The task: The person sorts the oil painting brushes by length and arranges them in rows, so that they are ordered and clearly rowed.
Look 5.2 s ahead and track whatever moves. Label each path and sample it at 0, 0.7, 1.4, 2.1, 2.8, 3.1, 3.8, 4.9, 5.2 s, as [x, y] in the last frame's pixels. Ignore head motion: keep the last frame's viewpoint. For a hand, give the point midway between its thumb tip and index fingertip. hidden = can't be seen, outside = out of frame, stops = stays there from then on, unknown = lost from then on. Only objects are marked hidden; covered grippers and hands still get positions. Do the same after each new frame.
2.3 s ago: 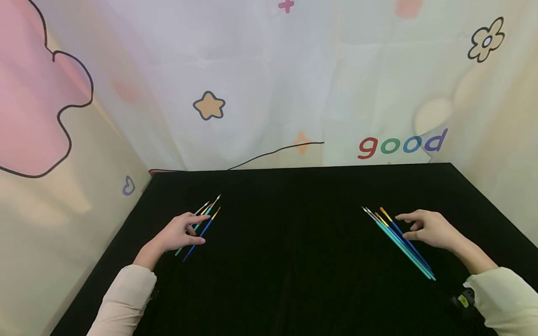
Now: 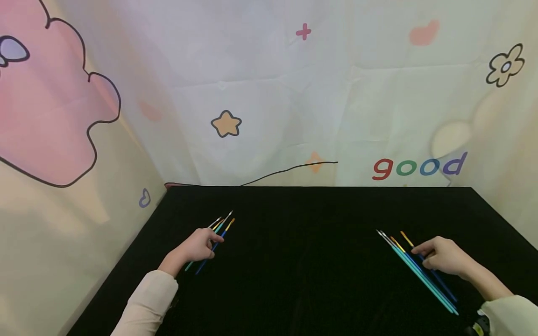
short blue paintbrush: [215, 246] [226, 236] [237, 229] [250, 224] [255, 222] [258, 221] [267, 217] [282, 213] [282, 214]
short blue paintbrush: [429, 266] [412, 254] [393, 246] [370, 236] [346, 225] [339, 221] [333, 218] [330, 217] [330, 216]
left hand: [225, 243] [234, 233] [244, 226] [256, 221] [262, 219] [265, 219] [272, 214] [286, 211] [287, 212]
right hand: [411, 252] [399, 243] [381, 234] [361, 225] [340, 214] [334, 211] [329, 208] stops

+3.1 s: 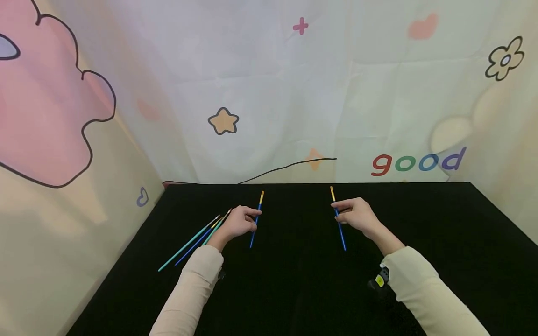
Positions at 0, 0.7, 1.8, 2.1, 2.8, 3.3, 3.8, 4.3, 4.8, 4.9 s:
short blue paintbrush: [257, 219] [266, 215] [281, 211] [281, 211] stops
short blue paintbrush: [338, 218] [332, 216] [329, 214] [329, 213] [319, 211] [306, 210] [300, 211] [295, 214] stops
left hand: [264, 217] [271, 212] [285, 209] stops
right hand: [333, 208] [328, 205] [326, 204] [324, 203] [316, 203] [305, 202] [298, 203] [294, 205] stops

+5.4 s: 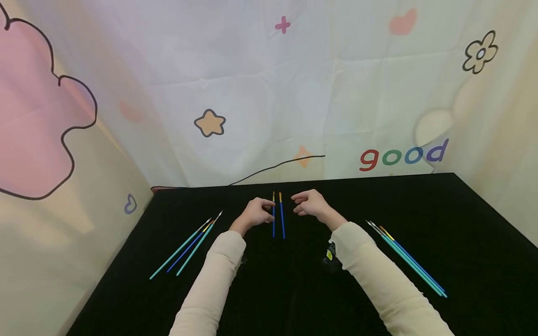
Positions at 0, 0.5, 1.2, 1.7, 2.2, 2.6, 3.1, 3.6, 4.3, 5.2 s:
left hand: [278, 208] [274, 206] [268, 210] [261, 215] [244, 219] [231, 224] [220, 231] [209, 234] [197, 237] [191, 242]
right hand: [295, 201] [302, 203] [320, 207] [336, 210] [349, 212] [360, 214] [372, 221] [385, 228] [392, 240] [392, 241]

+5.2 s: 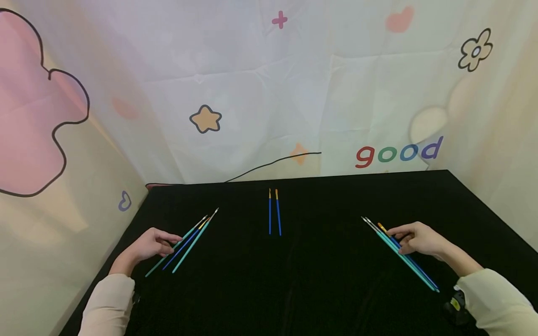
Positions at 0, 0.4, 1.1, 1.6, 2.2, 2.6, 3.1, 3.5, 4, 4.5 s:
short blue paintbrush: [186, 245] [186, 245] [186, 243] [185, 241] [191, 230] [198, 226] [209, 219] [218, 214] [228, 209] [240, 206]
short blue paintbrush: [405, 254] [405, 253] [405, 254] [407, 253] [404, 250] [398, 244] [394, 242] [391, 242] stops
left hand: [187, 239] [186, 238] [191, 247] [189, 243] [197, 234] [204, 229] [214, 223] [223, 220] [234, 213] [246, 210]
right hand: [387, 237] [387, 237] [386, 236] [389, 236] [386, 232] [383, 226] [379, 223] [376, 223] stops

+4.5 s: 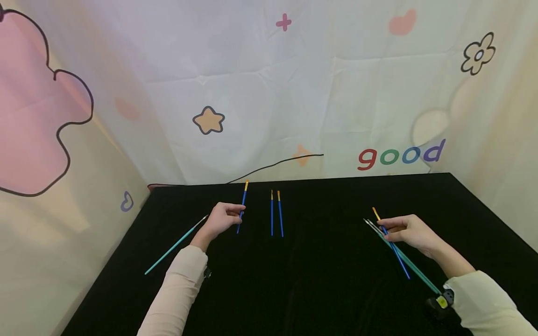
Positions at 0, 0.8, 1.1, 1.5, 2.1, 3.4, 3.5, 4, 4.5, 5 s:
short blue paintbrush: [242, 207] [254, 206] [256, 207] [258, 209] [260, 211] stops
short blue paintbrush: [391, 243] [388, 241] [385, 238] [377, 234] [357, 221] [311, 205] [309, 204] [300, 206] [295, 208] [293, 210]
left hand: [248, 211] [259, 209] [260, 211] [263, 212] [266, 213] stops
right hand: [377, 224] [374, 222] [372, 221] [365, 217] [347, 205] [307, 192] [306, 193] [298, 194] [293, 197] [290, 200]

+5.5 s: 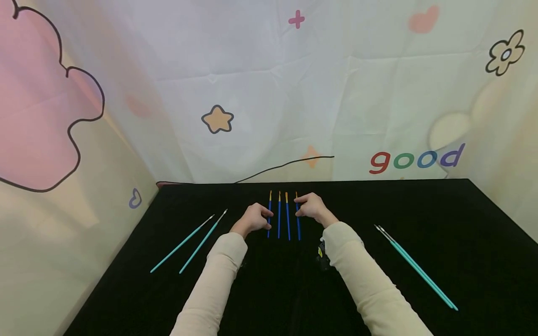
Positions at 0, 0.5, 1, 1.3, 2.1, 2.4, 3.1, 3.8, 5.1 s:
left hand: [275, 217] [276, 216] [274, 214] [274, 212] [269, 211] [266, 211] [252, 216] [239, 219] [211, 232]
right hand: [297, 204] [299, 202] [308, 199] [315, 199] [330, 202] [338, 205] [354, 211] [371, 217] [397, 232]

